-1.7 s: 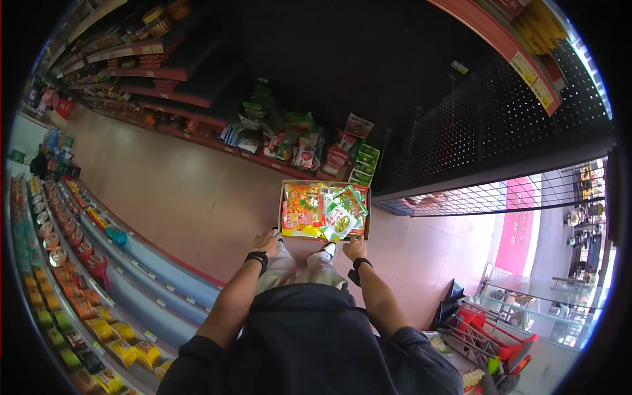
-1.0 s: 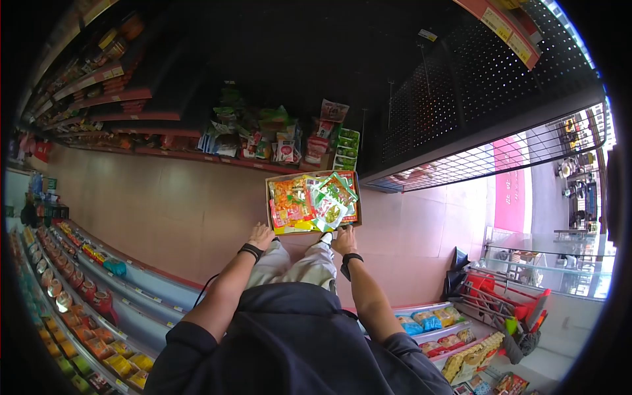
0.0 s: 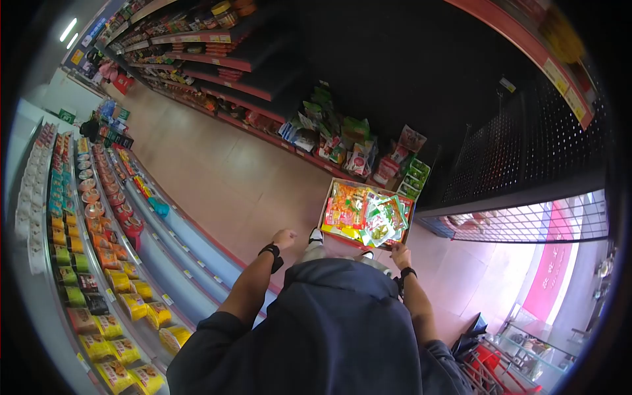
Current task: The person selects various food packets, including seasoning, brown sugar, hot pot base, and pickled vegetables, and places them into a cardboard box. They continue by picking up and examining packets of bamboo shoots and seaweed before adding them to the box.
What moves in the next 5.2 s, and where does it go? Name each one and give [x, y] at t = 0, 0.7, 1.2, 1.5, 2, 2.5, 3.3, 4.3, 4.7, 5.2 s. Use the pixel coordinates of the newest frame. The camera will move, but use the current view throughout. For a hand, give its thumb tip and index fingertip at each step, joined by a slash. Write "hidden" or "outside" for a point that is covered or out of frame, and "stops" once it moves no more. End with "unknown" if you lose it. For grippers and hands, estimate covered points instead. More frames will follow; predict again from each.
left hand: [295, 235]/[295, 234] [328, 224]/[331, 225] [322, 199]/[319, 201] [250, 164]/[248, 163] [101, 198]/[108, 228] [162, 232]/[153, 232] [275, 135]/[279, 134] [294, 133]/[296, 126] [301, 127]/[301, 120] [288, 137]/[291, 132]
right hand: [394, 247]/[392, 247] [395, 248]/[392, 247] [365, 259]/[362, 256] [354, 267]/[352, 263] [353, 249]/[351, 244] [351, 247]/[349, 244] [311, 166]/[311, 163] [311, 150]/[315, 147] [309, 128]/[315, 126] [301, 134]/[302, 134]

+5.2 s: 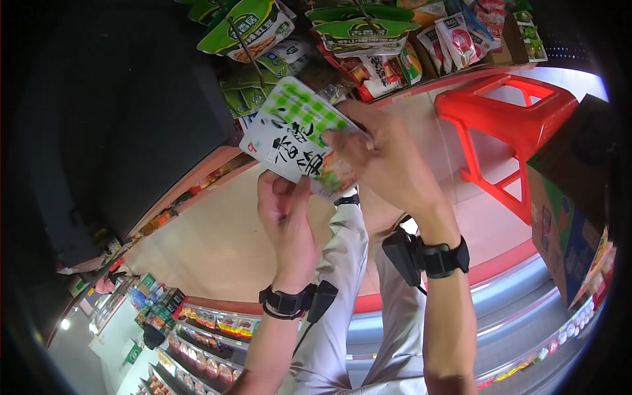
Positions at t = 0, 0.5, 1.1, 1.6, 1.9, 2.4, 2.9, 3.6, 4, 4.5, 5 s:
white and green checkered bamboo shoot packet: [301, 136] [421, 198] [488, 207] [484, 207] [522, 272] hidden hidden hidden hidden hidden hidden
green seaweed strips packet: [365, 37] [365, 37] [389, 38] [393, 128] [463, 271] hidden hidden hidden hidden hidden hidden
left hand: [305, 182]/[291, 158] [370, 182]/[375, 176] [364, 50]/[358, 41] [367, 131]/[361, 111] [418, 277]/[419, 222] unknown
right hand: [332, 137]/[332, 130] [423, 205]/[425, 187] [478, 215]/[479, 201] [479, 217]/[469, 203] [521, 261]/[509, 240] unknown

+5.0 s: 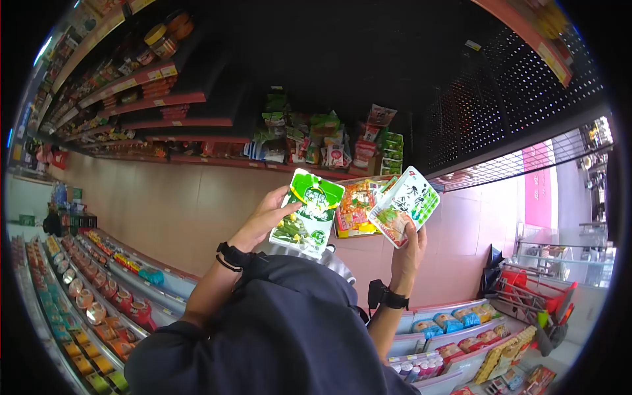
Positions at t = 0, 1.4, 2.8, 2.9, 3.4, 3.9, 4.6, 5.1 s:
white and green checkered bamboo shoot packet: [404, 206] [296, 193] [296, 187] [298, 185] [298, 181] [321, 205] [392, 233] [290, 149]
green seaweed strips packet: [308, 212] [291, 145] [301, 131] [301, 131] [301, 131] hidden hidden hidden
left hand: [302, 204]/[306, 196] [287, 142]/[288, 138] [284, 144]/[284, 143] [284, 155]/[287, 157] [292, 183]/[293, 183] [307, 218]/[308, 214] [383, 232]/[381, 225] [273, 135]/[279, 135]
right hand: [411, 224]/[409, 212] [297, 199]/[298, 195] [299, 195]/[300, 189] [300, 192]/[302, 188] [302, 189]/[303, 187] [334, 216]/[334, 216] [394, 250]/[393, 242] [311, 190]/[314, 177]

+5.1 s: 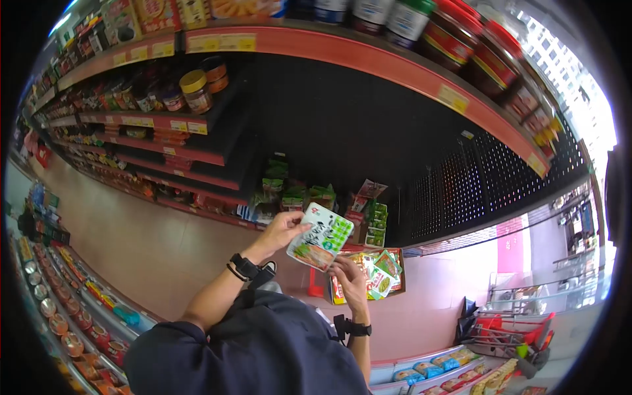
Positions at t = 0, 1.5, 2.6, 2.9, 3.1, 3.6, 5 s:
white and green checkered bamboo shoot packet: [321, 237] [412, 271] [442, 266] [450, 261] [452, 258] [434, 268] [397, 263]
left hand: [311, 226]/[314, 226] [415, 266]/[414, 261] [436, 266]/[433, 261] [445, 262]/[442, 256] [447, 259]/[445, 252] [429, 269]/[426, 262] [395, 255]/[396, 251]
right hand: [335, 269]/[335, 258] [414, 282]/[408, 277] [466, 201]/[467, 189] [468, 230]/[465, 223] [490, 217]/[495, 204] [501, 179]/[506, 167] [403, 269]/[398, 262]

